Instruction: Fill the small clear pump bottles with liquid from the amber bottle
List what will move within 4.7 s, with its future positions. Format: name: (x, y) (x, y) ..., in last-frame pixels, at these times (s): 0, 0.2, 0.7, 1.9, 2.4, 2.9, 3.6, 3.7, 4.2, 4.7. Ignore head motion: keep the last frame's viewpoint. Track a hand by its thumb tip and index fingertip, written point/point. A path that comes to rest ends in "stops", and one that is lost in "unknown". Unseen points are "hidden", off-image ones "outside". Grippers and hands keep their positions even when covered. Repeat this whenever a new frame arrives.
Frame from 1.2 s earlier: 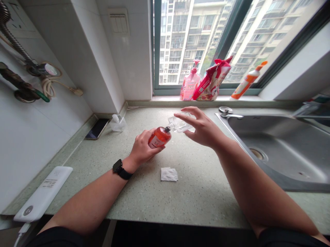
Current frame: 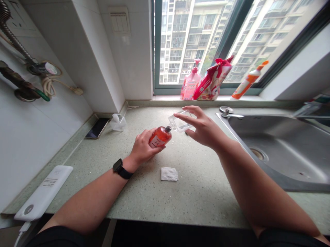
small clear square bottle: (180, 121) (180, 122) (180, 121) (180, 121) (180, 120) (179, 119) (177, 118) (177, 118) (174, 119) (171, 119)
right hand: (189, 127)/(173, 116) (190, 127)/(173, 117) (190, 127)/(173, 117) (190, 127)/(177, 113) (189, 127)/(176, 111) (180, 132)/(176, 109) (180, 131)/(179, 104) (180, 131)/(179, 104) (179, 132)/(178, 105) (177, 132)/(176, 106)

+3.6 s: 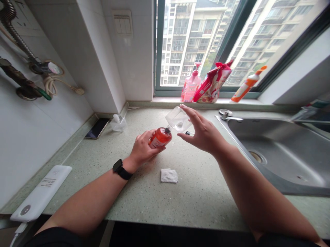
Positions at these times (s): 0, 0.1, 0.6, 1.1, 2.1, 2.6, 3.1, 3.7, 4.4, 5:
small clear square bottle: (178, 119) (178, 119) (175, 120) (172, 120) (165, 121) (162, 120) (161, 121) (160, 121) (161, 121) (156, 125)
right hand: (180, 133)/(180, 106) (180, 133)/(180, 106) (179, 134)/(179, 107) (177, 133)/(177, 108) (172, 133)/(167, 111) (171, 133)/(162, 110) (172, 133)/(160, 112) (174, 133)/(159, 112) (172, 133)/(159, 112) (170, 135)/(152, 118)

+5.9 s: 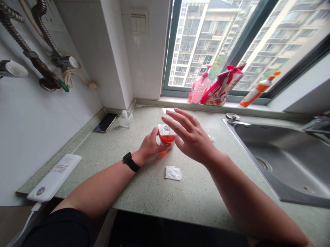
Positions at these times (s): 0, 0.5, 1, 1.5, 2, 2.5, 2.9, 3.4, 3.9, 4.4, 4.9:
amber bottle: (167, 139) (167, 140) (166, 137) (166, 136) (165, 134) (156, 130) stops
small clear square bottle: (167, 123) (167, 124) (174, 119) (184, 120) (189, 126) (189, 132) (190, 133) (190, 131) (182, 134) stops
folded white tissue: (173, 174) (173, 174) (173, 174) (173, 174) (173, 174) (173, 174) (173, 174) (178, 172) (169, 142) (169, 139) (169, 143)
left hand: (171, 145)/(163, 133) (171, 145)/(164, 133) (171, 145)/(165, 130) (170, 144)/(165, 128) (168, 143)/(163, 126) (160, 135)/(153, 122) (159, 133)/(151, 122) (181, 172)/(175, 173) (174, 140)/(169, 143) (173, 138)/(169, 140) (174, 140)/(168, 142)
right hand: (176, 133)/(162, 117) (177, 133)/(162, 117) (181, 132)/(176, 107) (184, 132)/(186, 109) (190, 133)/(198, 118) (194, 133)/(195, 129) (194, 133)/(195, 129) (196, 132)/(195, 129) (188, 139)/(189, 132) (184, 142)/(187, 133) (187, 139)/(186, 134)

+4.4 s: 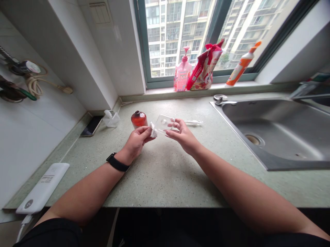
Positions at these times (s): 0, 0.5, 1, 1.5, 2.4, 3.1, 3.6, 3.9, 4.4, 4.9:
small clear square bottle: (164, 124) (164, 125) (180, 111) (184, 110) (182, 111) (159, 135) (159, 137) (157, 136) (156, 136) (160, 136)
folded white tissue: (153, 131) (154, 135) (155, 133) (168, 131) (168, 156) (163, 155) stops
white pump head with tube: (195, 123) (195, 123) (195, 123) (195, 123) (195, 123) (195, 123) (197, 122) (191, 117) (172, 123) (166, 130)
left hand: (153, 129)/(153, 132) (156, 131)/(153, 135) (158, 132)/(155, 135) (170, 132)/(168, 137) (169, 159)/(170, 160) (163, 145)/(155, 129) (162, 145)/(155, 131) (161, 144)/(155, 130) (161, 144)/(154, 129) (164, 143)/(155, 127)
right hand: (166, 131)/(171, 122) (168, 128)/(169, 123) (180, 117)/(187, 111) (184, 115)/(191, 108) (181, 117)/(188, 109) (173, 130)/(170, 123) (195, 126)/(193, 122) (189, 119)/(190, 116) (173, 128)/(172, 125) (168, 133)/(165, 130)

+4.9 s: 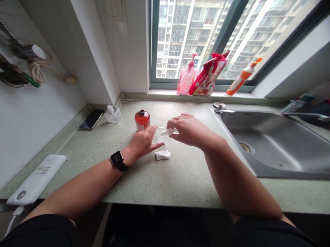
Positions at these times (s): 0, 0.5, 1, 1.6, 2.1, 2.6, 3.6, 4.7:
right hand: (171, 134)/(168, 131) (170, 134)/(166, 131) (165, 136)/(168, 135) (167, 136)/(168, 134) (167, 136)/(167, 132) (167, 134)/(168, 132) (166, 137)/(167, 131) (164, 137)/(169, 137)

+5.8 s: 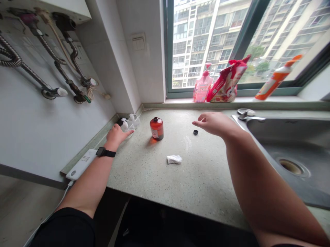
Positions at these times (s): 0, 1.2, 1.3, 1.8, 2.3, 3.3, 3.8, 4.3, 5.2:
amber bottle: (157, 128) (157, 129) (157, 129) (154, 125) (168, 135) stops
small black bottle cap: (195, 132) (196, 131) (195, 131) (192, 126) (175, 118) (168, 125) stops
left hand: (133, 132)/(120, 129) (161, 132)/(153, 120) (161, 132)/(153, 121) (160, 128)/(152, 118) (171, 140)/(165, 126) stops
right hand: (192, 123)/(198, 124) (191, 133)/(197, 132) (191, 134)/(195, 132) (191, 128)/(189, 128) (174, 119)/(179, 118) (170, 126)/(167, 125) (169, 127)/(167, 125) (172, 123)/(170, 120) (174, 120)/(173, 118)

